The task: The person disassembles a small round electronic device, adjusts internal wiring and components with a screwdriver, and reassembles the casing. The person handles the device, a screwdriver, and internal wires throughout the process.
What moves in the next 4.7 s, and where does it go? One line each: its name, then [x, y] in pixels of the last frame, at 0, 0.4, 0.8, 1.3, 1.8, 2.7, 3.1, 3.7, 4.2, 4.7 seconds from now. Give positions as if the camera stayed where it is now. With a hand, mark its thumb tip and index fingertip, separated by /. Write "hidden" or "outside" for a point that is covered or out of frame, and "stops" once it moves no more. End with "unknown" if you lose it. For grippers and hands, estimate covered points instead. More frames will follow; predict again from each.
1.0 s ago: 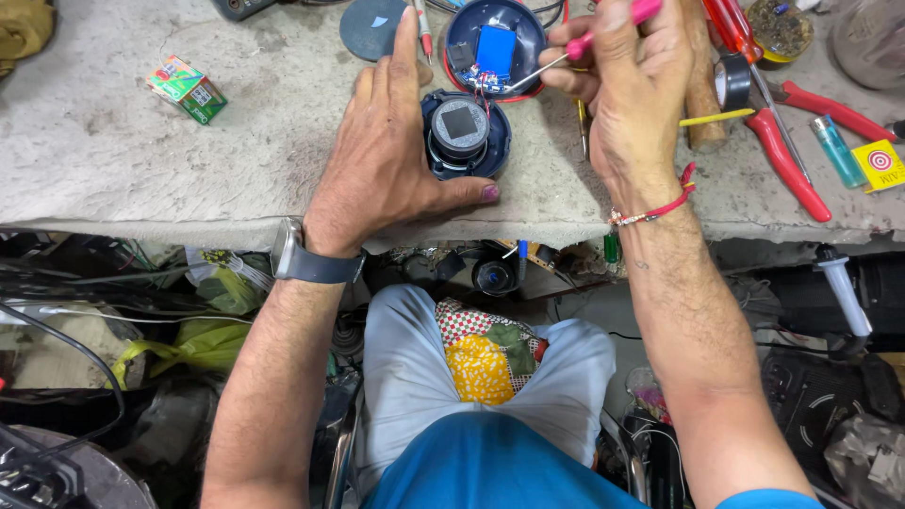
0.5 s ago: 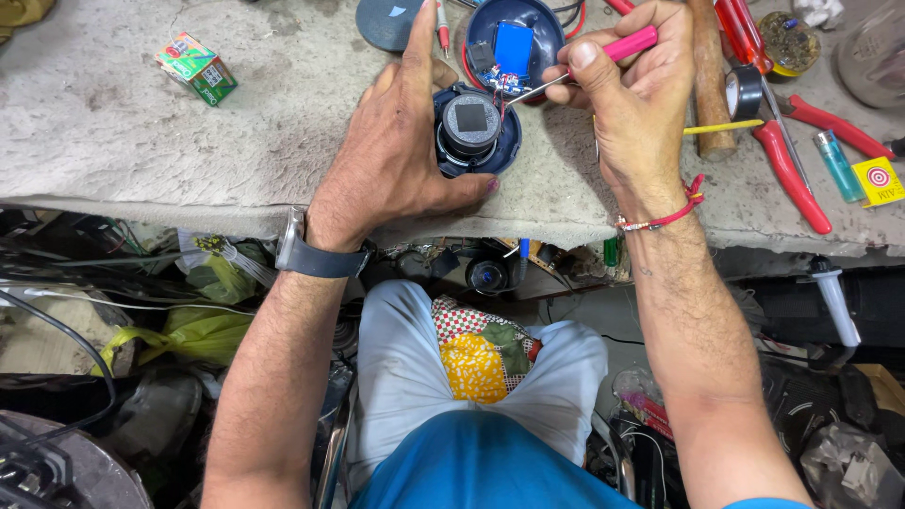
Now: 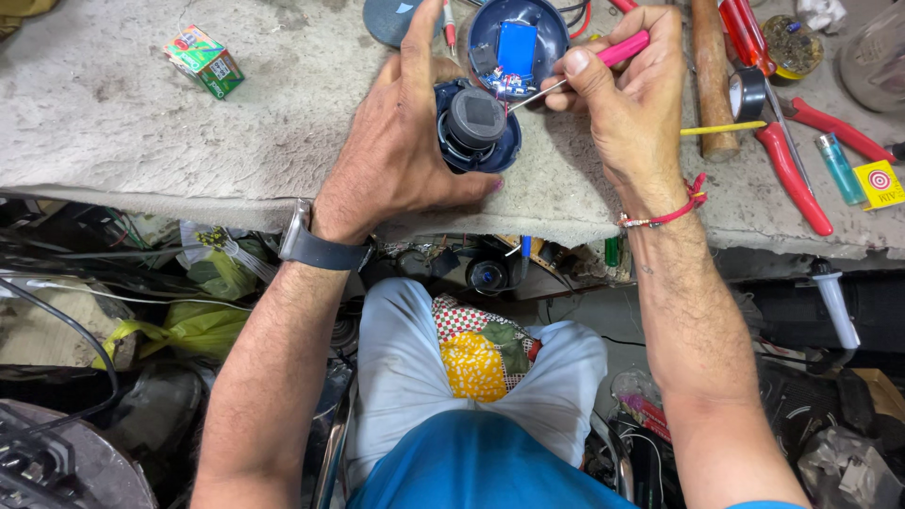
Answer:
pink-handled screwdriver: [583, 69] [595, 62] [587, 69] [562, 62] [507, 54] [519, 30] [517, 34] [519, 48] [608, 30] hidden
round blue casing half with speaker: [474, 129] [474, 121] [474, 121] [473, 116] [461, 96] [433, 52] [433, 57] [432, 61] [432, 63] [446, 102]
left hand: [487, 178]/outside [487, 172]/outside [490, 173]/outside [501, 167]/outside [495, 126]/[433, 18] [472, 128]/[371, 21] [445, 119]/outside [430, 118]/outside [425, 117]/outside [390, 124]/[384, 41]
right hand: [575, 49]/[616, 37] [592, 43]/[634, 32] [580, 49]/[622, 43] [537, 61]/[576, 21] [537, 20]/[525, 45] [504, 18]/outside [503, 18]/outside [517, 27]/[531, 6] outside/[643, 1] [563, 86]/[587, 63]

